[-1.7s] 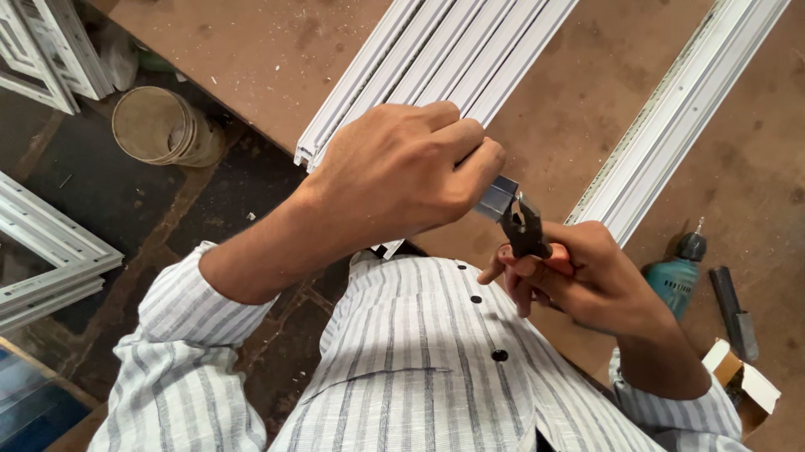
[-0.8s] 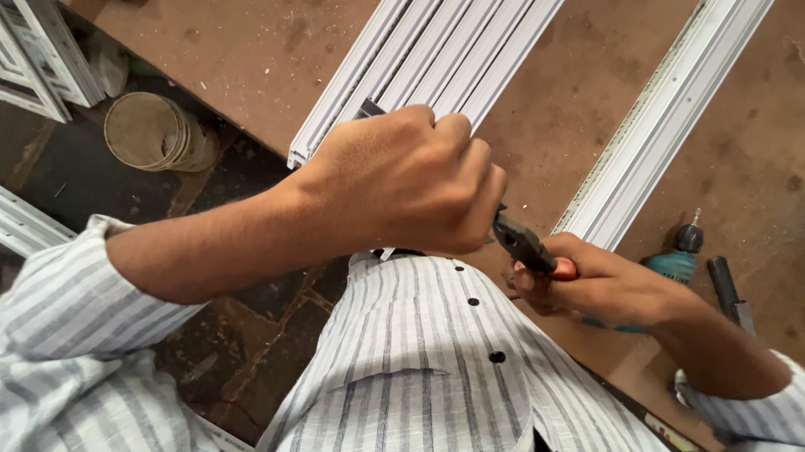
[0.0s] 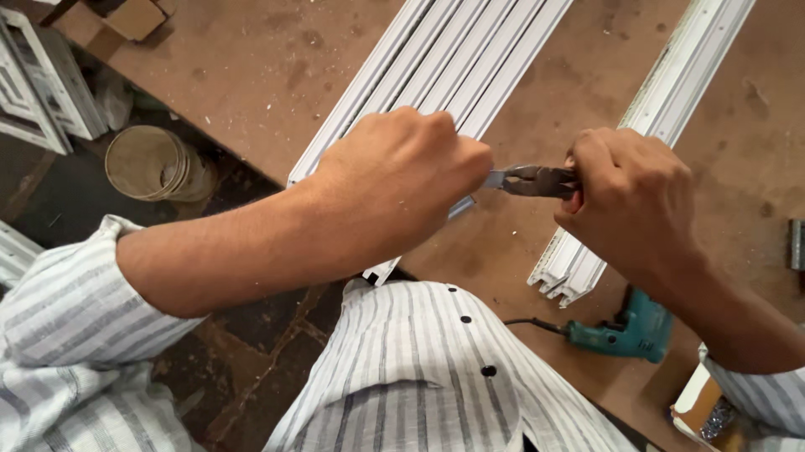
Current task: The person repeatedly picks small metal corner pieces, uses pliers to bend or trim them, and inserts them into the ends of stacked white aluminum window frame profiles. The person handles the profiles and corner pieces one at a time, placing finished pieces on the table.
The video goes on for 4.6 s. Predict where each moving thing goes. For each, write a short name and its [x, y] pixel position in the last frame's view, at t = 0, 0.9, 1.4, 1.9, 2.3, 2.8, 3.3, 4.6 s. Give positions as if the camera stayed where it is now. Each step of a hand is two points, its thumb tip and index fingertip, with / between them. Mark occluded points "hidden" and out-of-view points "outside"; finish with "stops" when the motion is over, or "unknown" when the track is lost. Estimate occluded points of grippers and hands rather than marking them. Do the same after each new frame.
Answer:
red-handled pliers: [563, 183] [678, 145] [534, 258] [622, 252] [589, 265] [575, 263] [531, 277] [519, 279]
short grey metal channel piece: [459, 172] [413, 164] [387, 94] [371, 52] [377, 61] [492, 96] [563, 150] [568, 170]
left hand: [426, 177]/[432, 172] [471, 148]/[422, 160] [403, 31]/[377, 79] outside/[341, 29] outside/[363, 47] [579, 34]/[487, 100] [694, 143]/[590, 179] [685, 180]/[590, 208]
right hand: [587, 175]/[593, 176] [676, 107]/[668, 130] [557, 237]/[508, 213] [638, 243]/[562, 212] [617, 252]/[528, 232] [569, 266]/[546, 264] [524, 288]/[510, 297] [498, 290]/[514, 312]

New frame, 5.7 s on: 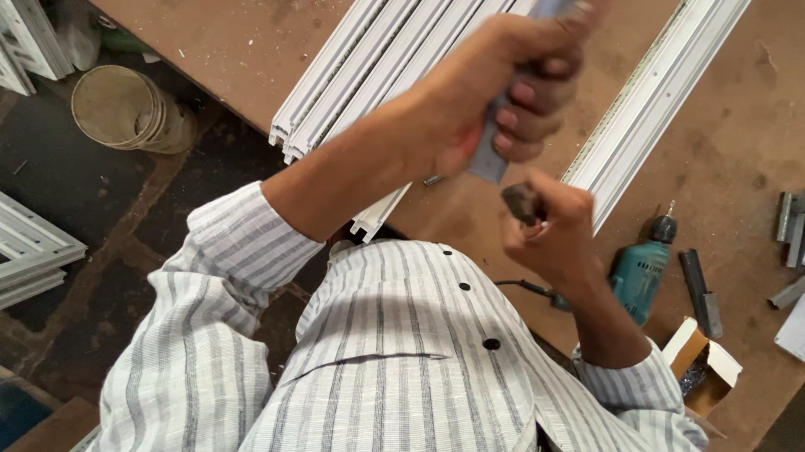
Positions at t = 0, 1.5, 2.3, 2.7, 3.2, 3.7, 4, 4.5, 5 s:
red-handled pliers: [528, 213] [454, 133] stops
short grey metal channel piece: [518, 90] [230, 164] [229, 174] [217, 183] [226, 177] [231, 176] stops
left hand: [581, 12]/[523, 69] [193, 148]/[207, 130] [203, 183]/[205, 181] [201, 204]/[212, 204] [210, 195]/[219, 194] [215, 192]/[223, 192] [216, 196]/[225, 197] [216, 193]/[223, 193] [219, 186]/[228, 202]
right hand: [515, 203]/[525, 207] [282, 169]/[274, 117] [264, 173]/[250, 159] [253, 137]/[236, 92] [266, 133]/[248, 103] stops

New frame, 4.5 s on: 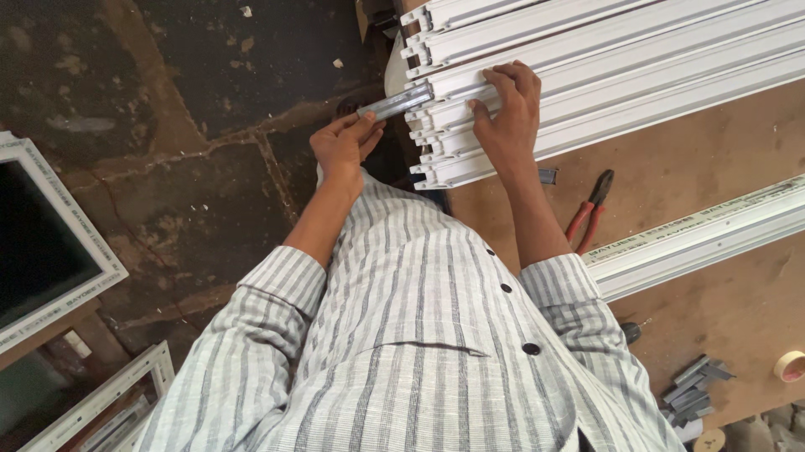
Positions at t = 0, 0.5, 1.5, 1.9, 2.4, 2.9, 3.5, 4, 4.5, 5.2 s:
red-handled pliers: [591, 210] [591, 210] [591, 210] [591, 210] [591, 210] [591, 210] [591, 210] [563, 216] [563, 252] [561, 284]
short grey metal channel piece: [395, 104] [398, 103] [428, 98] [432, 94] hidden hidden hidden hidden hidden hidden
short grey metal channel piece: [546, 176] [546, 176] [546, 176] [546, 176] [546, 176] [546, 176] [546, 176] [546, 176] [550, 193] [599, 186]
left hand: [372, 110]/[371, 110] [379, 107]/[370, 122] [423, 115]/[423, 109] [434, 98]/[415, 108] [441, 95]/[413, 72] [430, 100]/[413, 87] [395, 103]/[392, 95] [517, 191]/[548, 165] [519, 184]/[532, 171] [576, 165]/[585, 169]
right hand: [471, 98]/[482, 64] [472, 96]/[478, 64] [482, 84]/[479, 73] [485, 86]/[482, 76] [486, 81]/[479, 77] [496, 102]/[504, 81] [548, 187]/[586, 171] [543, 208]/[574, 217] [555, 242]/[563, 233] [554, 293]/[556, 262]

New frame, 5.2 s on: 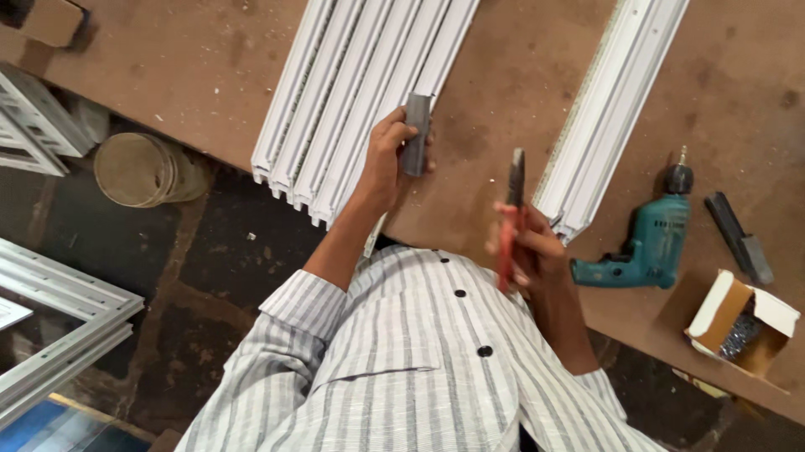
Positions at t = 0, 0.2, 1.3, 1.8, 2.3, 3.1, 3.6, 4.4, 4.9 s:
red-handled pliers: [512, 220] [527, 238] [528, 240] [519, 245] [511, 256] [562, 198] [675, 125] [598, 180] [762, 171]
short grey metal channel piece: [415, 134] [427, 137] [477, 185] [464, 189] [469, 198] [447, 189] [512, 156] [503, 161] [400, 196]
left hand: [412, 130]/[426, 122] [427, 124]/[448, 127] [494, 189]/[473, 182] [479, 200]/[441, 182] [452, 207]/[438, 191] [449, 218]/[433, 214] [533, 208]/[507, 194] [518, 147]/[494, 138] [431, 153]/[423, 180]
right hand: [523, 230]/[500, 203] [535, 252]/[509, 217] [499, 238]/[485, 223] [495, 245]/[494, 245] [467, 275]/[490, 267] [543, 200]/[594, 189] [745, 39]/[742, 96] [602, 187]/[594, 178] [691, 155]/[725, 150]

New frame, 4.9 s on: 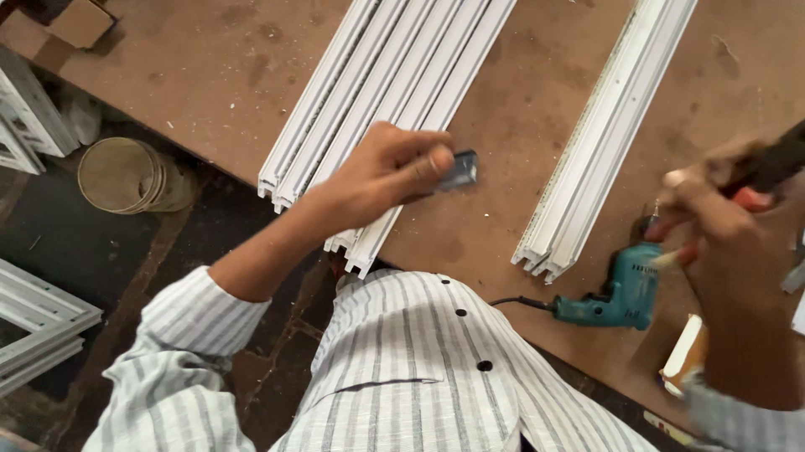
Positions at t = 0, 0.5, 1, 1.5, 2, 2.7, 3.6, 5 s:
red-handled pliers: [742, 196] [530, 268] [587, 263] [480, 254] [460, 236] [473, 240] [503, 220] [527, 167]
short grey metal channel piece: [443, 172] [440, 178] [417, 159] [404, 159] [411, 180] [414, 193] [411, 192] [314, 133]
left hand: [448, 158]/[433, 188] [467, 207]/[441, 169] [440, 168]/[416, 145] [424, 127]/[411, 112] [441, 182]/[414, 124] [431, 156]/[410, 146] [392, 145]/[365, 160] [335, 143]/[305, 119]
right hand: [672, 189]/[702, 186] [543, 258]/[503, 240] [587, 266]/[539, 258] [455, 262]/[430, 259] [430, 245]/[413, 239] [428, 250]/[444, 264] [503, 224]/[511, 228] [505, 161]/[510, 174]

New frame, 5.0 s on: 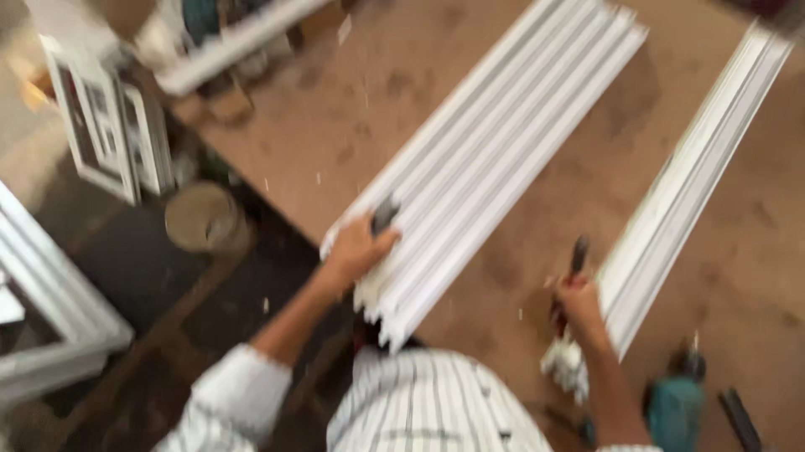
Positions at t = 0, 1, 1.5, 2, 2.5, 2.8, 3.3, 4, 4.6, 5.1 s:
red-handled pliers: [570, 284] [531, 270] stops
short grey metal channel piece: [382, 218] [428, 294] [417, 294] [414, 284] [382, 299] [346, 323] [362, 317] stops
left hand: [399, 230]/[377, 206] [434, 299]/[427, 289] [418, 286]/[420, 288] [392, 285]/[397, 285] [358, 307]/[361, 301] [333, 338]/[337, 335] [349, 331]/[353, 327] [340, 329]/[347, 324] [343, 334]/[351, 331] [345, 329]/[349, 331]
right hand: [549, 274]/[553, 287] [471, 268]/[466, 241] [441, 289]/[436, 277] [436, 277]/[436, 272] [425, 275]/[419, 261] [448, 298]/[450, 275] [448, 288]/[452, 262] [434, 291]/[436, 264] [438, 292]/[440, 266] [425, 295]/[422, 268]

